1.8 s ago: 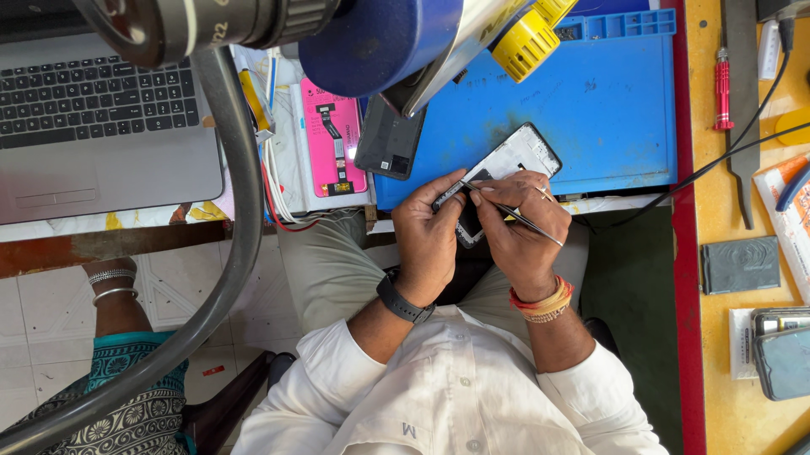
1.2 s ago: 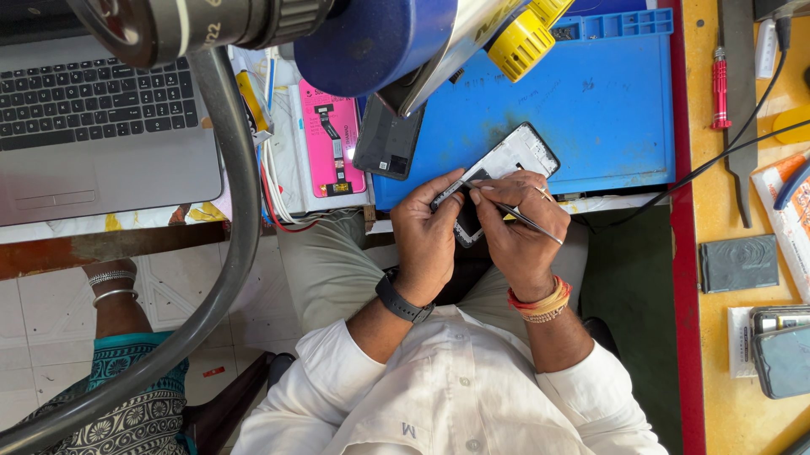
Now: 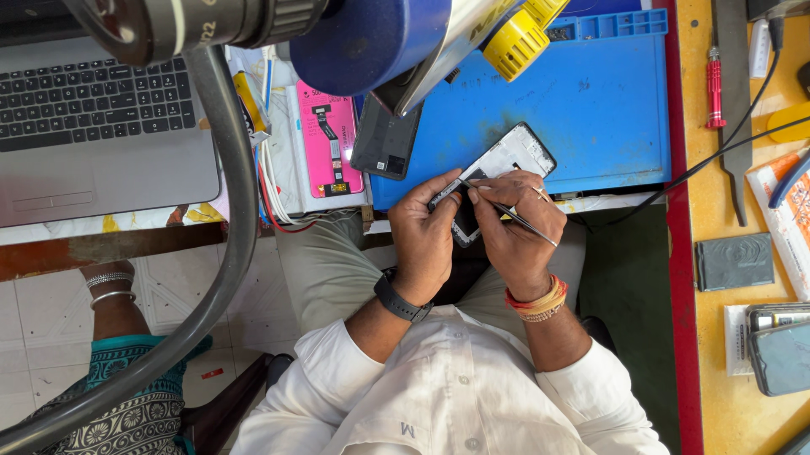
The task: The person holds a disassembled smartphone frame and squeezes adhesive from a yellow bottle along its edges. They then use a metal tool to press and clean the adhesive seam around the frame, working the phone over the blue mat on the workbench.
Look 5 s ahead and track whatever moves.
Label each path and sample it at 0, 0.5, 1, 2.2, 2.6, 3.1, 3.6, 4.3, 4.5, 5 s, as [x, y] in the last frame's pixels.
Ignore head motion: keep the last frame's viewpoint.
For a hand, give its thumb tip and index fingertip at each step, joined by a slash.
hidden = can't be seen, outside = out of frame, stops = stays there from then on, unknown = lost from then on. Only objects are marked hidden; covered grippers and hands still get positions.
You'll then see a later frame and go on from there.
right hand: [474, 191]/[485, 194] [470, 193]/[483, 198] [476, 187]/[489, 192] [463, 198]/[478, 203] [468, 196]/[480, 200] [469, 196]/[478, 198] [469, 197]/[478, 198] [472, 192]/[482, 196] [468, 195]/[477, 197] [490, 204]/[495, 203]

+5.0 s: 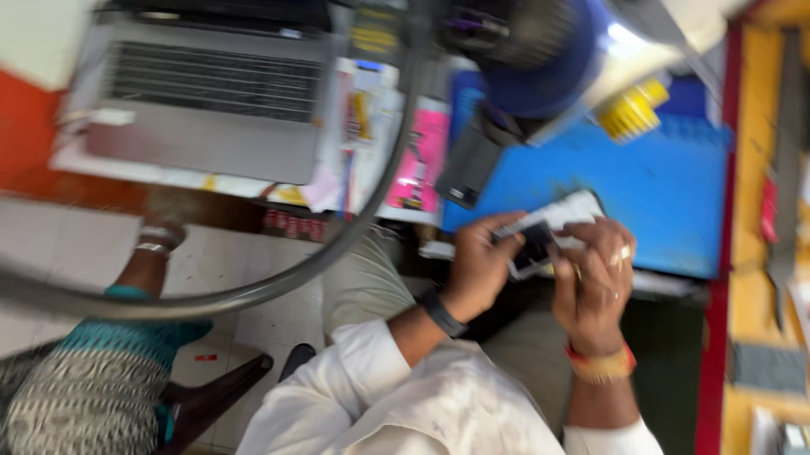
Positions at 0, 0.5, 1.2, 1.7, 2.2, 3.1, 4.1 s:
disassembled smartphone frame: [551, 235] [556, 231] [561, 236] [606, 323] [544, 252] [530, 260] [529, 261]
thin metal tweezers: hidden hidden [673, 281] [693, 375] [642, 308] [591, 241] [583, 243]
left hand: [518, 237]/[523, 219] [522, 238]/[535, 213] [516, 247]/[534, 215] [477, 363]/[498, 338] [509, 272]/[514, 217] [514, 263]/[524, 220] [515, 260]/[526, 221]
right hand: [556, 249]/[559, 250] [562, 237]/[564, 242] [643, 235]/[654, 223] [619, 303]/[684, 295] [575, 227]/[589, 224] [571, 237]/[573, 226] [554, 235]/[558, 229]

